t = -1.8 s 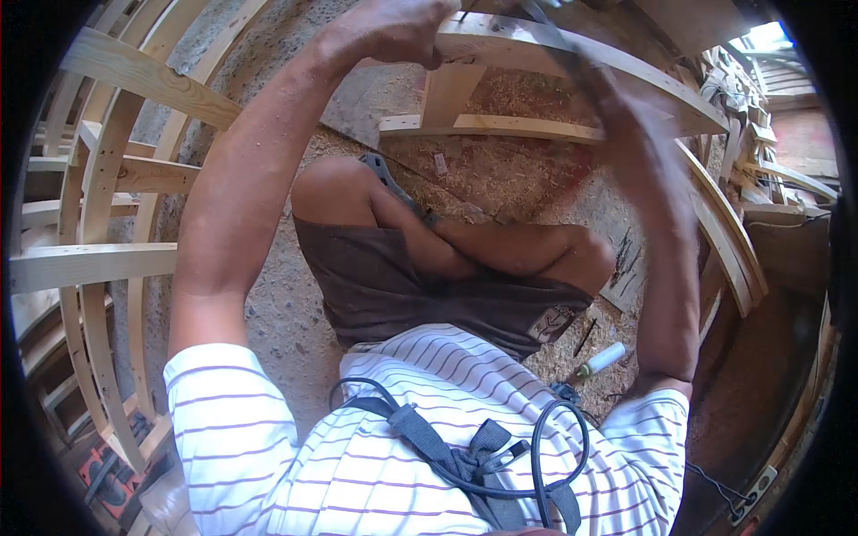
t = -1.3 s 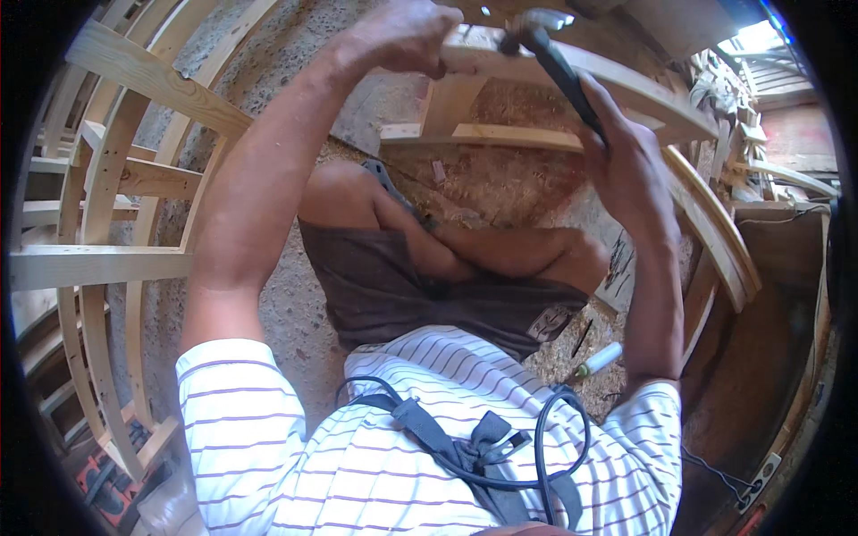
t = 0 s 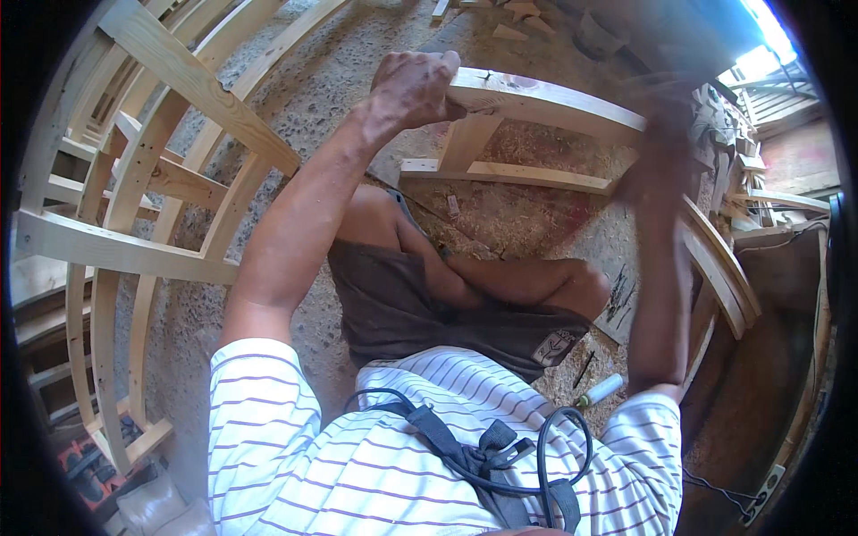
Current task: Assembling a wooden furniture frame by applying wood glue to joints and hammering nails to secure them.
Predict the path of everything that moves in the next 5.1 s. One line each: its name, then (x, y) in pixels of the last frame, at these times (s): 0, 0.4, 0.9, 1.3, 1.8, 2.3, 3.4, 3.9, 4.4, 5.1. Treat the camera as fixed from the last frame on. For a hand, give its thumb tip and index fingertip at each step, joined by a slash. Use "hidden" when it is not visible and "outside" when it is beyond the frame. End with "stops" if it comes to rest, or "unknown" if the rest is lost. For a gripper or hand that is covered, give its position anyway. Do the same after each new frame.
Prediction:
claw hammer: (657, 107) (757, 129) (609, 203) (511, 218) (489, 234) (489, 234) (579, 223) (616, 162) (829, 240) (750, 151)
curved wooden frame: (563, 110) (566, 115) (581, 114) (541, 101) (565, 101) (583, 113) (576, 111) stops
long metal nail: hidden hidden hidden hidden (587, 301) (615, 269) (469, 80) (477, 81) (470, 79) (484, 75)
left hand: (452, 110)/(434, 79) (471, 109)/(454, 77) (451, 99)/(441, 64) (450, 98)/(441, 60) (425, 75)/(449, 36) (462, 93)/(467, 74) (464, 85)/(453, 81) (462, 82)/(454, 77) (463, 78)/(454, 74) (464, 74)/(454, 70)
right hand: (609, 112)/(619, 86) (659, 143)/(654, 119) (596, 240)/(603, 226) (519, 223)/(530, 213) (597, 303)/(601, 302) (634, 257)/(629, 256) (560, 246)/(569, 239) (603, 210)/(616, 184) (814, 234)/(826, 239) (684, 147)/(687, 149)

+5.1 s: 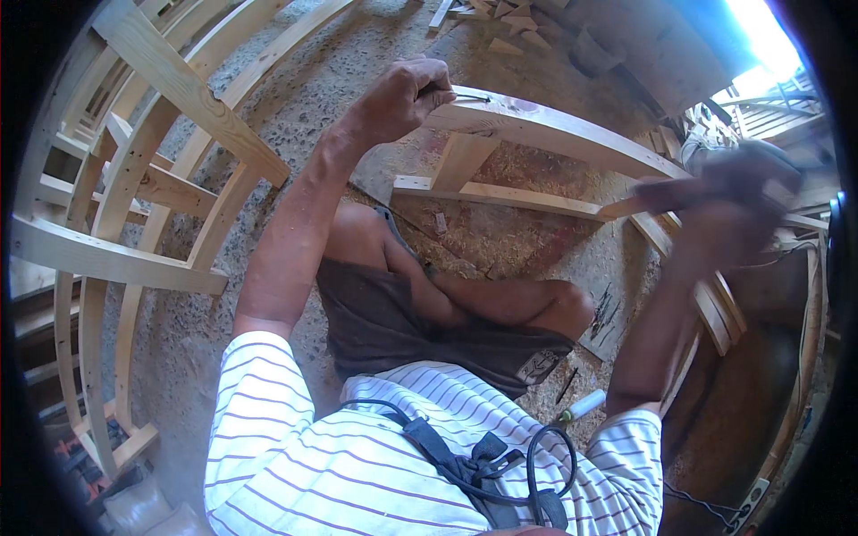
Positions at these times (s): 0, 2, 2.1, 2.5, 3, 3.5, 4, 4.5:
claw hammer: (737, 177) (762, 215) (545, 146) (699, 248) (668, 286) (645, 221) (553, 109) (566, 47)
curved wooden frame: (563, 134) (563, 134) (563, 134) (563, 134) (516, 107) (483, 109) (486, 101) (486, 101)
long metal nail: (469, 98) (505, 103) (474, 101) (491, 61) (325, 6) (353, 60) (360, 62) (363, 57)
left hand: (448, 96)/(439, 92) (489, 104)/(481, 95) (464, 107)/(456, 101) (477, 67)/(464, 61) (316, 18)/(314, 21) (342, 61)/(335, 57) stops
right hand: (670, 173)/(673, 174) (747, 225)/(763, 239) (573, 194)/(570, 173) (676, 289)/(686, 261) (654, 313)/(663, 293) (629, 264)/(640, 239) (555, 162)/(560, 131) (550, 121)/(540, 109)

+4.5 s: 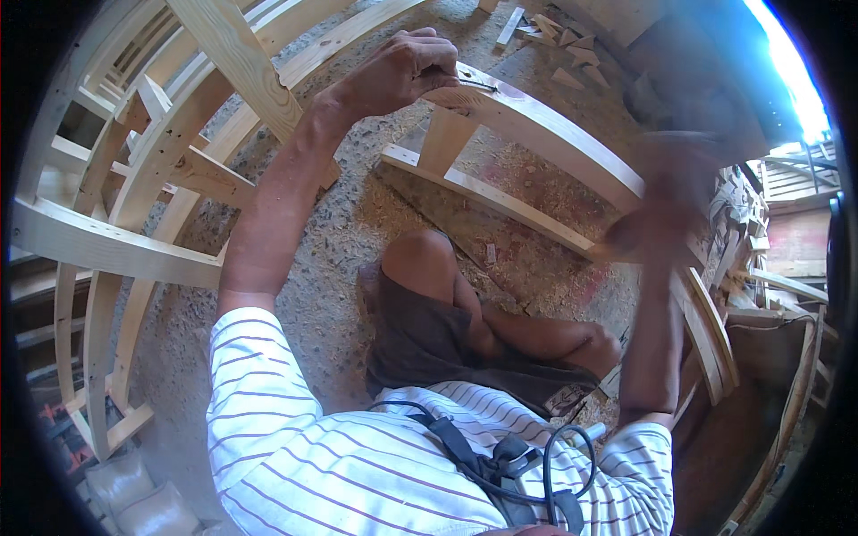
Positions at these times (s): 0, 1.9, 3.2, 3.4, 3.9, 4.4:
claw hammer: (670, 134) (775, 336) (763, 332) (786, 359) (562, 420) (574, 436)
curved wooden frame: (563, 141) (563, 141) (563, 141) (563, 141) (594, 160) (748, 180)
long metal nail: (476, 84) (676, 213) (685, 227) (689, 229) hidden hidden
left hand: (455, 86)/(441, 76) (682, 225)/(679, 218) (684, 226)/(679, 219) (685, 223)/(681, 217) (676, 214)/(680, 197) (777, 93)/(736, 59)
right hand: (641, 201)/(631, 184) (743, 333)/(743, 319) (718, 305)/(727, 290) (749, 339)/(758, 321) (533, 424)/(550, 421) (653, 318)/(661, 307)

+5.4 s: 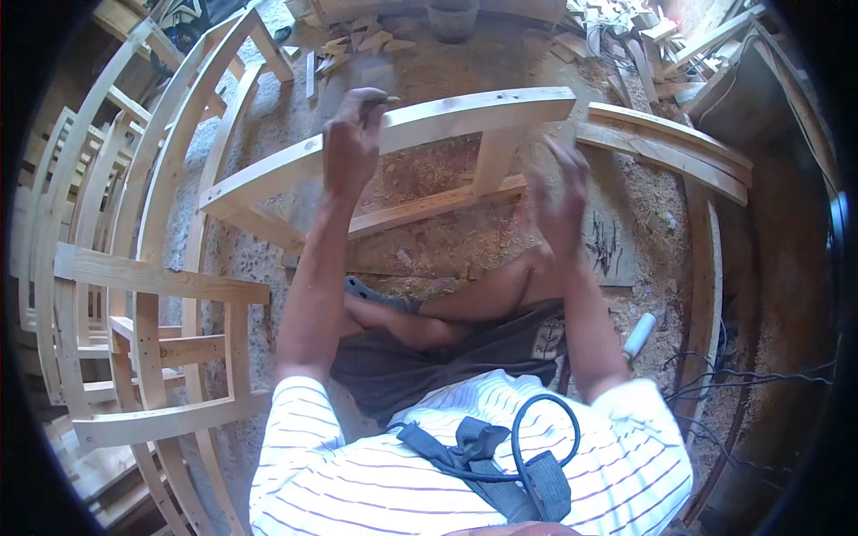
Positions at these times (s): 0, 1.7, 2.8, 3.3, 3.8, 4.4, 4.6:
claw hammer: (564, 373) (568, 116) (687, 115) (586, 112) (738, 99) (568, 276) (565, 268)
curved wooden frame: (402, 127) (402, 127) (402, 127) (402, 127) (402, 127) (402, 127) (445, 120)
long metal nail: hidden (495, 101) (508, 105) (499, 105) (508, 104) (353, 48) (318, 127)
left hand: (376, 102)/(378, 94) (484, 111)/(477, 111) (493, 108)/(486, 107) (486, 107)/(478, 107) (499, 104)/(491, 106) (387, 71)/(390, 48) (337, 116)/(339, 106)
right hand: (530, 177)/(546, 151) (625, 131)/(625, 111) (682, 133)/(682, 108) (645, 129)/(644, 114) (709, 121)/(709, 109) (561, 294)/(569, 275) (560, 289)/(565, 272)

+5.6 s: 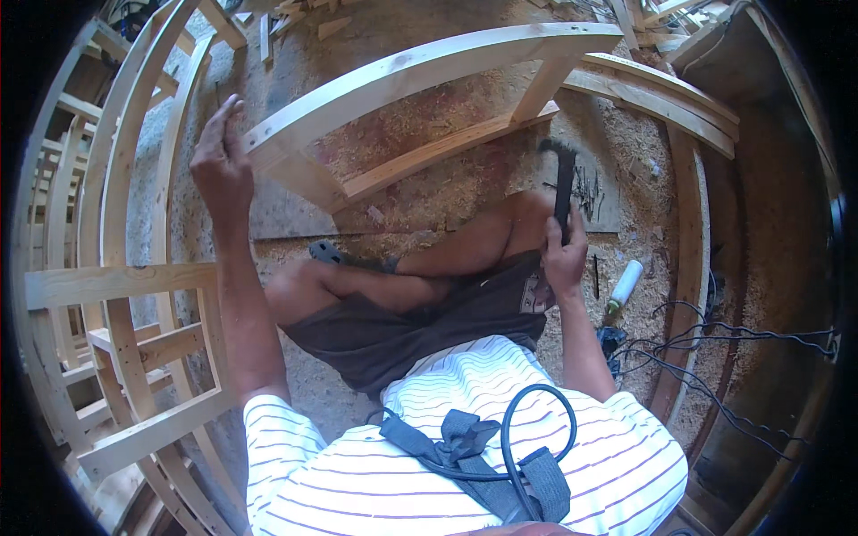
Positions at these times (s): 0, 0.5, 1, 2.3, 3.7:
claw hammer: (563, 198) (459, 97) (445, 90) (362, 109) hidden
curved wooden frame: (416, 70) (337, 105) stops
left hand: (240, 114)/(241, 95) (231, 163)/(226, 160) (254, 159)/(249, 155) (252, 150)/(243, 149) (244, 160)/(238, 157)
right hand: (550, 219)/(560, 199) (467, 135)/(467, 99) (458, 125)/(455, 92) (463, 97)/(441, 56) (582, 31)/(576, 16)

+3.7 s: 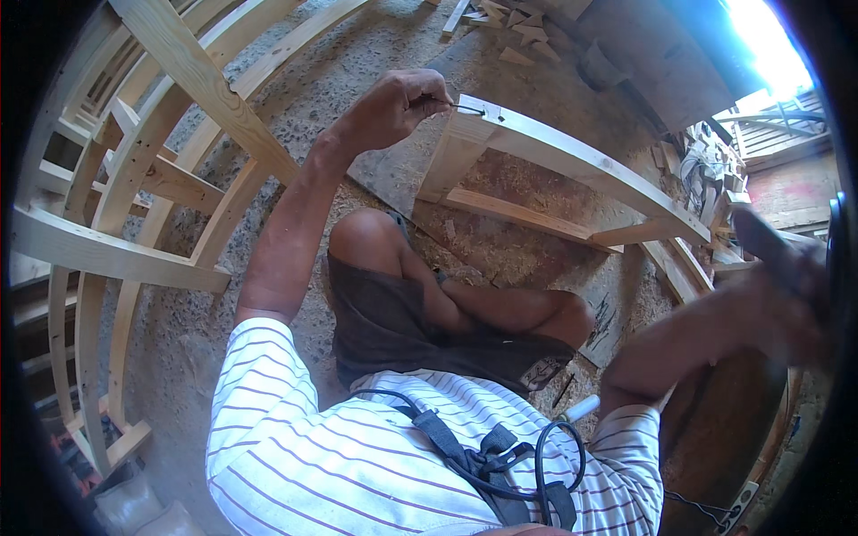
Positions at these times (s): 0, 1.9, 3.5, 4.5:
claw hammer: (798, 268) hidden (596, 307) hidden
curved wooden frame: (583, 161) (580, 241) hidden (758, 112)
left hand: (445, 110)/(442, 103) (460, 354)/(491, 305) unknown
right hand: (702, 230)/(704, 218) (522, 157)/(541, 132) (592, 316)/(596, 307) (828, 249)/(817, 247)

